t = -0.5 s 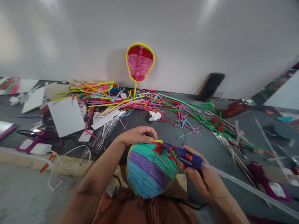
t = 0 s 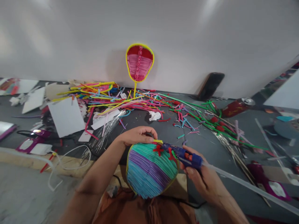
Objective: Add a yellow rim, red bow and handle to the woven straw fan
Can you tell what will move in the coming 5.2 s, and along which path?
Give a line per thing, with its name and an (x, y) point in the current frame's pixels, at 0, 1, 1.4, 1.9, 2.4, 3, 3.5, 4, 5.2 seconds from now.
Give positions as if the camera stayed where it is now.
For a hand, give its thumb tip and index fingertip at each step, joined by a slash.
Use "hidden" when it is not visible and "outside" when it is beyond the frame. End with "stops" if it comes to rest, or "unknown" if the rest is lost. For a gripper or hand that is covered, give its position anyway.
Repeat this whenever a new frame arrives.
green, purple and blue striped fan: (151, 170) (151, 170) (151, 169) (151, 169) (150, 170) (150, 171) (154, 174) (155, 175) (157, 175)
blue hot glue gun: (188, 158) (195, 159) (204, 152) (205, 156) stops
left hand: (155, 141)/(155, 140) (155, 141)/(155, 139) (155, 141)/(154, 141) (155, 142)/(155, 142) (156, 142)/(156, 142) (161, 144)/(163, 136) (163, 150)/(168, 139) (163, 151)/(169, 136) (136, 120)/(136, 116)
right hand: (186, 166)/(182, 148) (193, 165)/(188, 148) (206, 159)/(204, 146) (173, 153)/(166, 142) (165, 152)/(160, 144) (166, 154)/(159, 146) (165, 148)/(167, 154) (166, 153)/(167, 154) (170, 153)/(171, 158)

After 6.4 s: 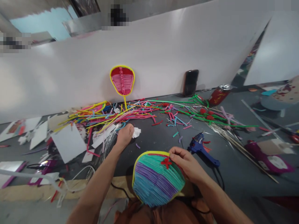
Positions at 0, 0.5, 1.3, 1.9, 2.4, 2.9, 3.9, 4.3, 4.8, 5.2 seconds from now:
green, purple and blue striped fan: (158, 178) (158, 179) (158, 178) (158, 178) (157, 178) (157, 178) (155, 179) (154, 177) (154, 176) (153, 172)
crumpled white tissue: (136, 132) (144, 120) stops
left hand: (132, 127)/(134, 131) (125, 125)/(135, 122) (124, 139)/(126, 141) (129, 138)/(131, 136) (133, 145)/(125, 123) (136, 150)/(126, 126) (155, 153)/(160, 152) (154, 151)/(159, 153) (154, 147)/(157, 153) (152, 153)/(156, 145)
right hand: (168, 155)/(171, 159) (168, 155)/(171, 160) (167, 155)/(171, 161) (167, 155)/(172, 161) (166, 156)/(171, 161) (166, 155)/(171, 161) (161, 154)/(164, 159) (161, 154)/(163, 158) (161, 150)/(163, 157) (185, 146)/(183, 142)

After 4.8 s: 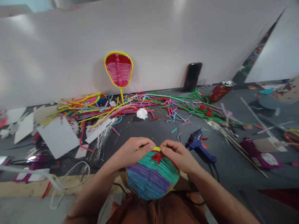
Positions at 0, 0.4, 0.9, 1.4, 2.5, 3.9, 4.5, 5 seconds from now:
green, purple and blue striped fan: (153, 174) (151, 170) (146, 176) (147, 174) stops
blue hot glue gun: (198, 144) (195, 140) (198, 141) (222, 152) (185, 149) (186, 150) (187, 150) (190, 148)
left hand: (154, 145)/(156, 150) (151, 150)/(155, 142) (134, 153)/(141, 150) (129, 157)/(142, 147) (136, 157)/(147, 148) stops
right hand: (160, 148)/(162, 154) (184, 143)/(182, 138) (201, 149)/(201, 141) (221, 158)/(210, 160) (185, 157)/(180, 163) (185, 159)/(183, 169) (186, 159)/(184, 169) (189, 158)/(186, 167)

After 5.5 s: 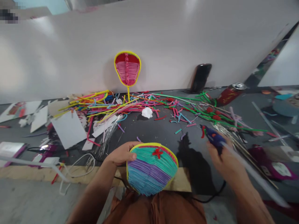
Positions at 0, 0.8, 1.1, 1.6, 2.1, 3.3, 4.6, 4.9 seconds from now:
green, purple and blue striped fan: (151, 168) (143, 168) (142, 176) (144, 183) (140, 177) (134, 167) (141, 166) (137, 159)
blue hot glue gun: (215, 138) (209, 143) (209, 148) stops
small purple pipe cleaner scrap: (139, 139) (139, 139) (139, 139) (139, 139) (139, 139) (146, 129) (147, 140) (159, 125)
left hand: (136, 158)/(148, 148) (122, 157)/(133, 152) (119, 164)/(133, 158) (121, 190)/(139, 174) (119, 184)/(136, 172) (110, 156)/(121, 152) (120, 152)/(129, 151) (118, 145)/(125, 145)
right hand: (209, 142)/(210, 136) (197, 139)/(190, 134) (176, 138)/(167, 134) (146, 126)/(141, 123) (132, 147)/(132, 148) (149, 129)/(146, 131) (150, 138)/(148, 141) (164, 126)/(161, 127)

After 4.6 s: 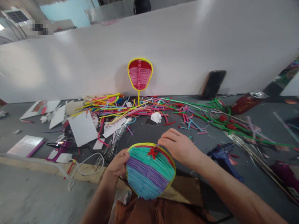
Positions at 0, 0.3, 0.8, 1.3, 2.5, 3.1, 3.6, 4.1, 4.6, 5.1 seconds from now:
green, purple and blue striped fan: (150, 170) (147, 162) (152, 149) (154, 152) (159, 160) (159, 164) (159, 160) (160, 160) (162, 158) (162, 158)
small purple pipe cleaner scrap: (158, 145) (170, 130) (181, 138) (193, 148) hidden hidden hidden hidden hidden hidden
left hand: (131, 154)/(138, 154) (129, 147)/(134, 148) (137, 137)/(143, 138) (131, 133)/(139, 132) (156, 132)/(159, 125) (158, 138)/(162, 122) (149, 129)/(150, 123) (120, 118)/(121, 116) (113, 112)/(120, 117) unknown
right hand: (162, 143)/(159, 146) (175, 131)/(172, 133) (184, 139)/(176, 132) (163, 174)/(152, 177) (172, 142)/(170, 144) (173, 148)/(172, 150) (174, 140)/(171, 143) (180, 153)/(173, 145) (211, 163)/(204, 156) (223, 180)/(213, 170)

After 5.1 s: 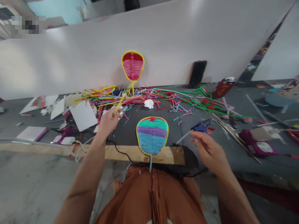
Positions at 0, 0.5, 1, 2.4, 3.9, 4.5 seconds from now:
yellow pipe cleaner: hidden (160, 165) (169, 152) (230, 165) (184, 122) (163, 118)
right hand: (195, 140)/(189, 135) (165, 170)/(157, 161) (163, 154)/(165, 152) (220, 158)/(223, 167) (179, 120)/(176, 120) (163, 117)/(162, 120)

